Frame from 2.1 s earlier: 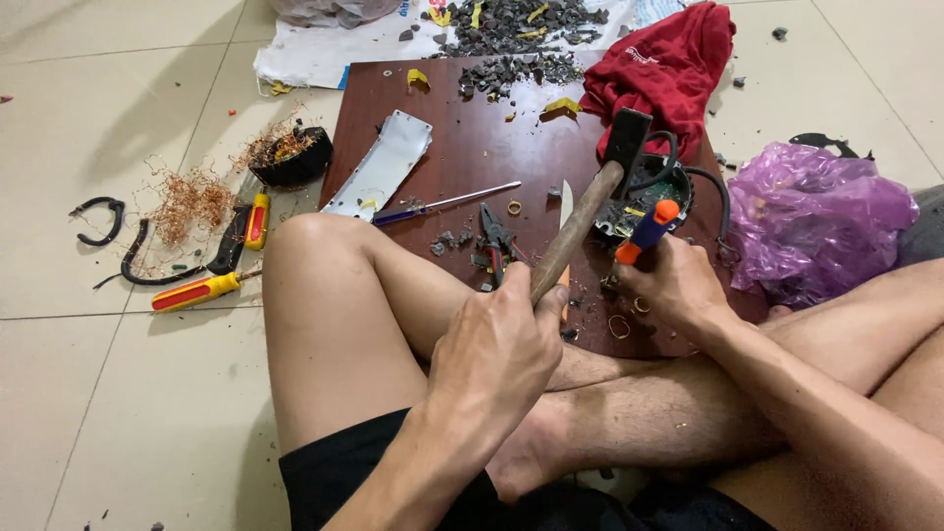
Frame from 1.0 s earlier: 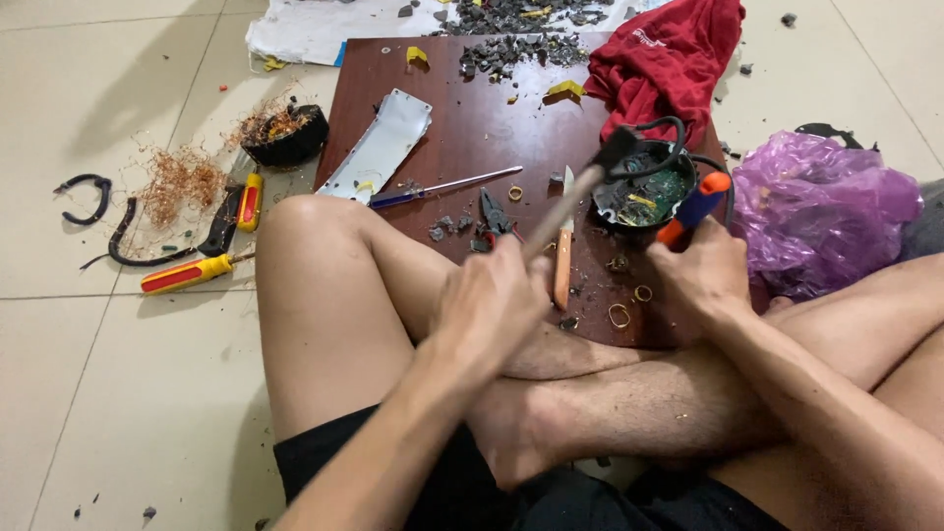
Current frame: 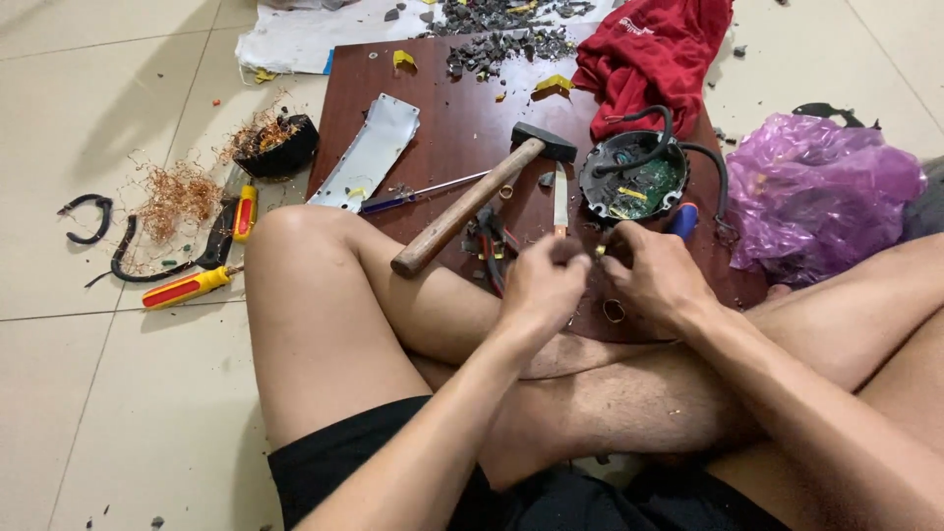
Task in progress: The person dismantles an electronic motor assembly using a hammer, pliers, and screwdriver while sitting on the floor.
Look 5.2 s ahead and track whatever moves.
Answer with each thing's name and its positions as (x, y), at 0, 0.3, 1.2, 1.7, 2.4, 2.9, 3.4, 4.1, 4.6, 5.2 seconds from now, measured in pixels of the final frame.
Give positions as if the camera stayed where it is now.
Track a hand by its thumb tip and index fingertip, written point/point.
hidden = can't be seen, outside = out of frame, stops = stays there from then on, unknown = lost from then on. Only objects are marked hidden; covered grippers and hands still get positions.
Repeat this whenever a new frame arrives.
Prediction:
small copper coil component: (602, 252) (590, 262) (591, 272) (597, 276) (568, 270) (569, 274) (562, 260) (568, 265) (584, 268) (584, 274)
thin yellow tape strip: (600, 251) (588, 259) (593, 270) (592, 268) (590, 264) (591, 263) (603, 250) hidden hidden hidden
left hand: (585, 268)/(581, 260) (589, 272)/(575, 255) (583, 283)/(583, 255) (589, 278)/(586, 264) (560, 263)/(576, 249) (569, 258)/(563, 255) (551, 247)/(548, 253) (562, 248)/(549, 256) (579, 264)/(569, 255) (579, 272)/(579, 254)
right hand: (606, 263)/(612, 251) (598, 279)/(598, 261) (597, 270)/(601, 278) (599, 272)/(596, 282) (610, 259)/(604, 270) (620, 253)/(611, 261) (629, 244)/(621, 251) (583, 269)/(581, 246) (594, 267)/(595, 268) (593, 274)/(585, 263)

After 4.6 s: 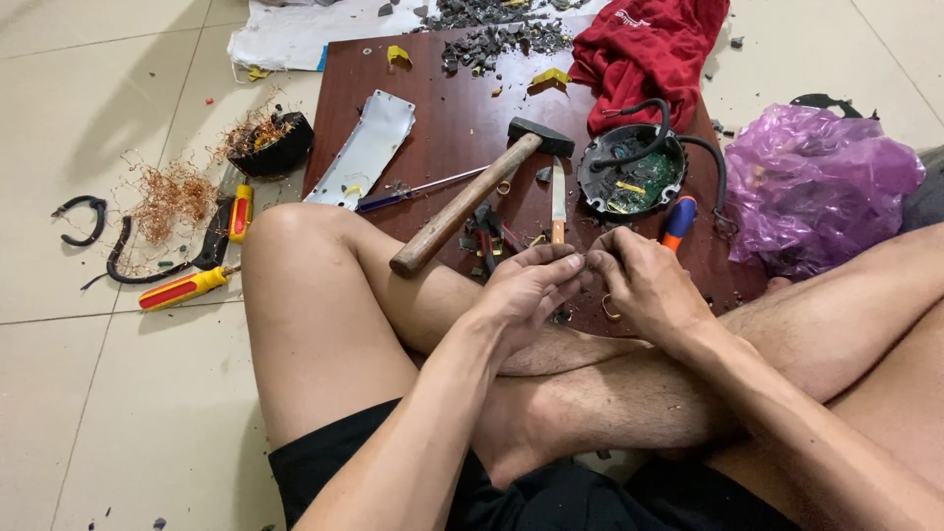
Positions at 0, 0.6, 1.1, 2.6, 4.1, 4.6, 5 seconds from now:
small copper coil component: (584, 263) (584, 269) (585, 270) (590, 266) (619, 230) (604, 239) (601, 243)
left hand: (580, 259)/(569, 250) (579, 266)/(579, 249) (574, 262)/(574, 251) (580, 265)/(581, 259) (559, 242)/(566, 248) (584, 248)/(593, 234) (586, 247)/(594, 239)
right hand: (595, 262)/(596, 263) (593, 268)/(586, 257) (598, 270)/(600, 267) (596, 265)/(596, 269) (639, 236)/(621, 211) (618, 243)/(614, 221) (616, 251)/(609, 221)

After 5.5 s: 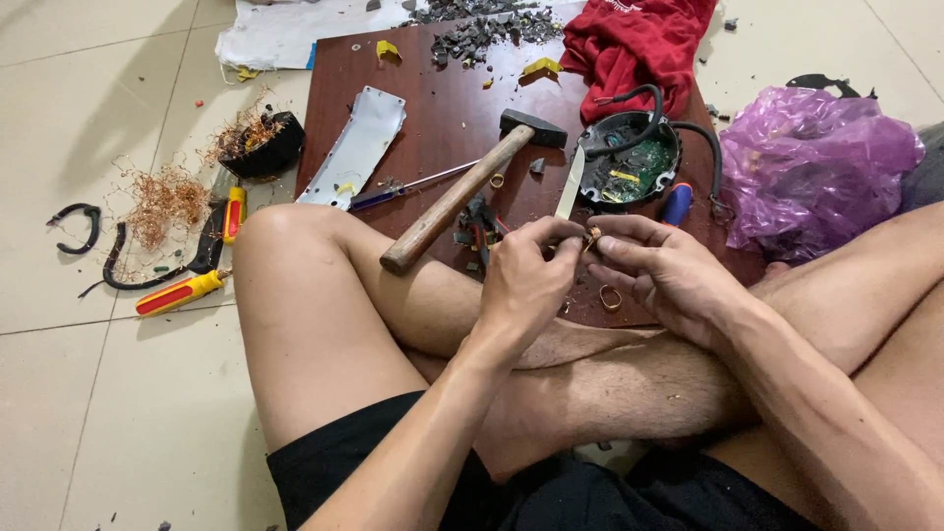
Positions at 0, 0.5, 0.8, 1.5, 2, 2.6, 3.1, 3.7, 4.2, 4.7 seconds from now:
small copper coil component: (592, 236) (594, 241) (589, 242) (588, 249) (586, 247) (574, 264) (567, 267) (575, 269) (558, 265) (554, 251)
left hand: (576, 249)/(589, 239) (582, 249)/(588, 239) (582, 244)/(581, 238) (573, 256)/(579, 246) (573, 256)/(576, 253) (577, 273)/(570, 256) (564, 266)/(555, 261) (567, 272)/(564, 260) (554, 253)/(559, 255) (546, 234)/(551, 245)
right hand: (602, 244)/(594, 221) (604, 246)/(594, 227) (596, 244)/(588, 230) (600, 248)/(587, 237) (601, 249)/(581, 235) (583, 262)/(582, 248) (579, 269)/(575, 263) (577, 255)/(568, 272) (618, 233)/(605, 237) (570, 261)/(564, 243)

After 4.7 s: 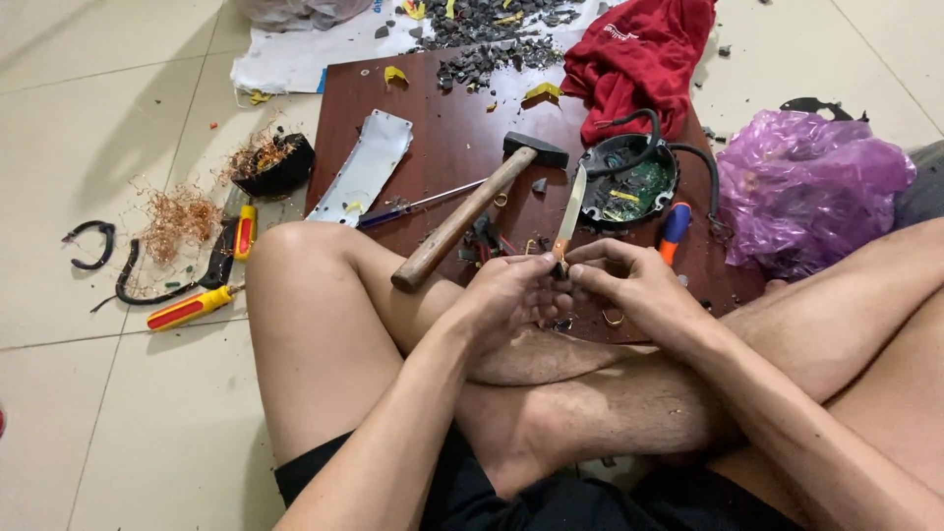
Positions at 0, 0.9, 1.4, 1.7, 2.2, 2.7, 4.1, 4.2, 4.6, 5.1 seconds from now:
small copper coil component: (561, 270) (568, 277) (575, 279) (575, 276) (573, 279) (568, 274) (595, 249) (589, 249) (584, 250) (578, 267)
red and black pliers: (485, 240) (485, 240) (485, 240) (485, 240) (485, 240) (485, 240) (512, 251) (507, 250) (486, 235) (486, 235)
left hand: (552, 253)/(558, 263) (568, 286)/(568, 259) (574, 291)/(570, 266) (573, 277)/(565, 264) (565, 269)/(564, 274) (558, 260)/(563, 276) (468, 287)/(456, 282) (494, 296)/(470, 286) (552, 240)/(555, 267) (571, 280)/(563, 261)
right hand: (576, 280)/(570, 262) (579, 287)/(574, 270) (584, 281)/(579, 278) (586, 279)/(577, 268) (583, 280)/(582, 278) (584, 272)/(582, 278) (612, 250)/(609, 245) (606, 250)/(602, 247) (600, 250)/(599, 246) (591, 269)/(588, 265)

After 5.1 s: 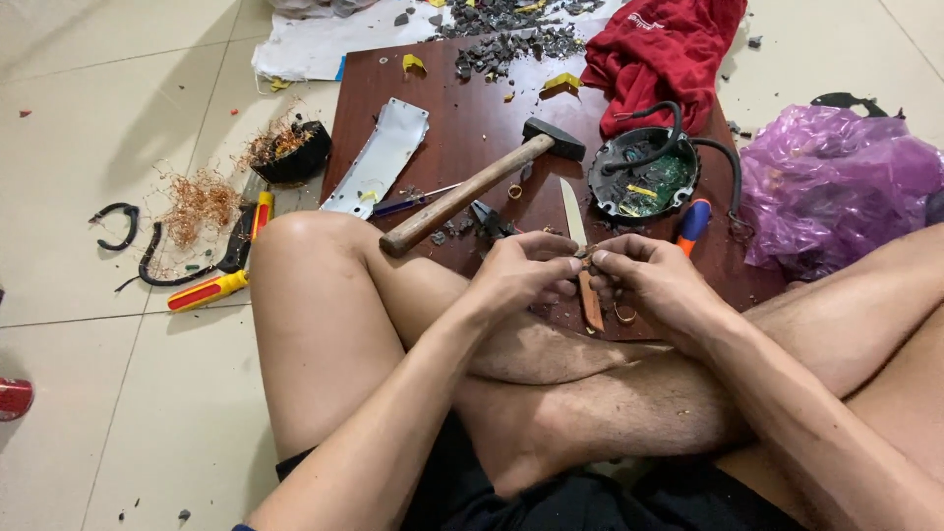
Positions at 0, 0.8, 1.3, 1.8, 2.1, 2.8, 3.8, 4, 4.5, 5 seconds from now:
right hand: (600, 259)/(597, 255) (593, 267)/(591, 269) (588, 272)/(586, 272) (594, 273)/(588, 262) (588, 274)/(591, 275) (604, 246)/(599, 259) (584, 265)/(591, 268) (597, 274)/(594, 279) (596, 273)/(586, 275) (581, 281)/(576, 259)

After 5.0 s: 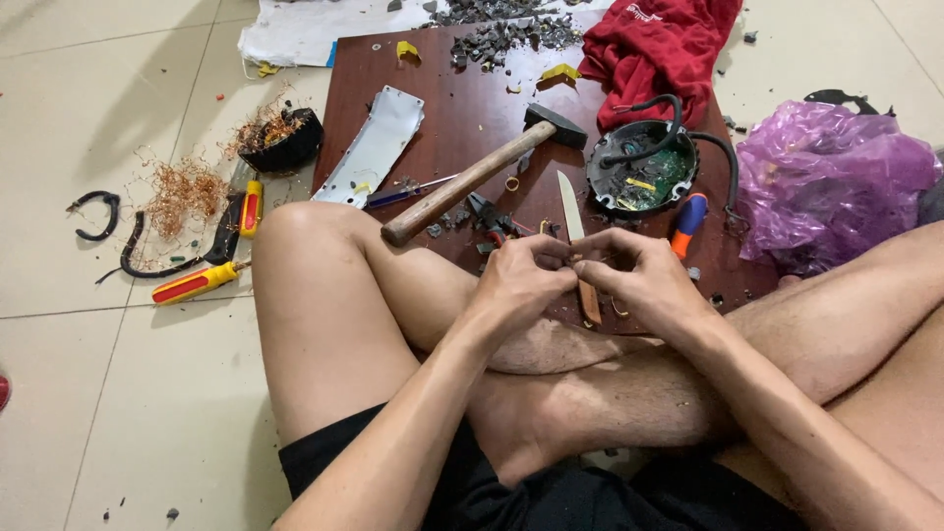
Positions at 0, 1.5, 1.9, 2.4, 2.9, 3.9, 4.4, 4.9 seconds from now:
left hand: (580, 280)/(575, 258) (552, 242)/(545, 233) (596, 282)/(583, 264) (568, 258)/(565, 248) (573, 257)/(559, 245) (591, 291)/(575, 268) (577, 270)/(564, 262) (563, 252)/(556, 240)
right hand: (582, 278)/(577, 257) (593, 251)/(582, 253) (649, 216)/(641, 215) (591, 268)/(588, 226) (578, 272)/(580, 280) (669, 216)/(680, 236) (625, 251)/(582, 193) (587, 285)/(574, 301)

